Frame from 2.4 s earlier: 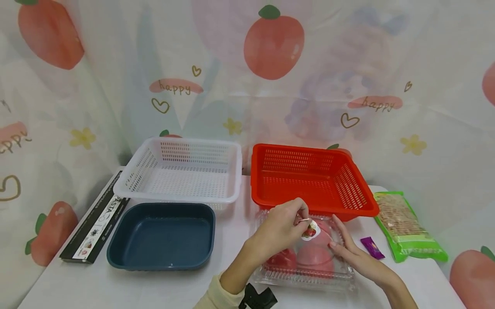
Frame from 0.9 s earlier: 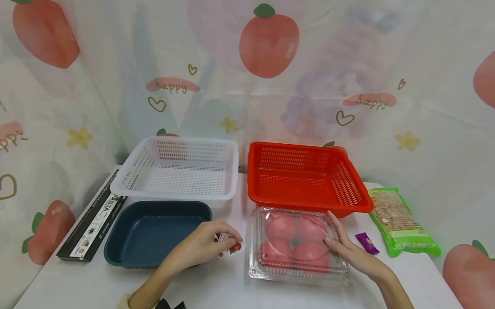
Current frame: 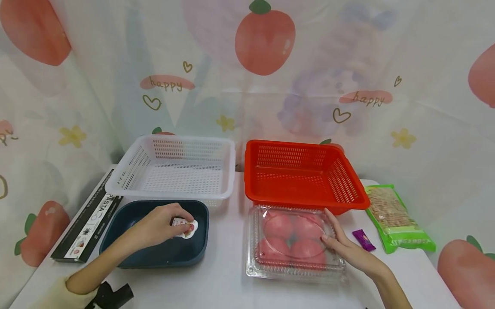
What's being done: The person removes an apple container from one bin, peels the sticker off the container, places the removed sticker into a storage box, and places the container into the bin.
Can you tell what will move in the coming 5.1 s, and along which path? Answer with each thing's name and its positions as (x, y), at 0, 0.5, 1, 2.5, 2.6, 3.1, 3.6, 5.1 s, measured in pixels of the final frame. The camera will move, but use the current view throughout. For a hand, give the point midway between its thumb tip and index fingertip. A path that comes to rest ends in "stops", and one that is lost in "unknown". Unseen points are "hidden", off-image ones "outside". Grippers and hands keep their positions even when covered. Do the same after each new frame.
white fruit label sticker: (184, 227) (170, 231) (173, 231) (169, 233) stops
left hand: (201, 225) (186, 228) (188, 229) (182, 235) (182, 234) (169, 234) unknown

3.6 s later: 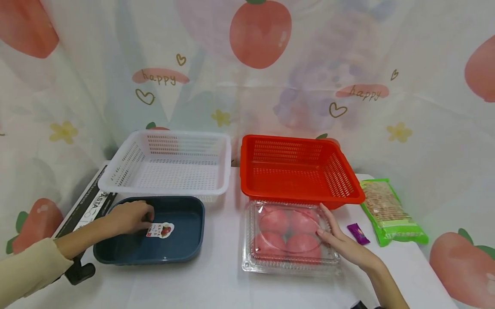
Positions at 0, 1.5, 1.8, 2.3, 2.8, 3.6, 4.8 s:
right hand: (328, 215) (326, 215) (326, 218) (323, 221) (325, 225) (332, 220) (338, 212)

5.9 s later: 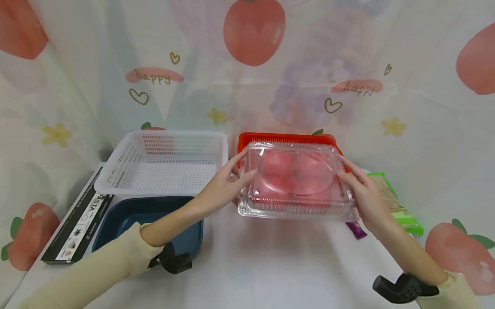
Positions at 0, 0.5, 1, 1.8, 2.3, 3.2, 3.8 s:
clear plastic container of apples: (296, 179) (296, 163) (295, 149) (289, 157) (291, 163) stops
left hand: (261, 162) (266, 144) (269, 134) (272, 146) (275, 156) (238, 145) (161, 181)
right hand: (346, 164) (344, 146) (335, 136) (325, 149) unknown

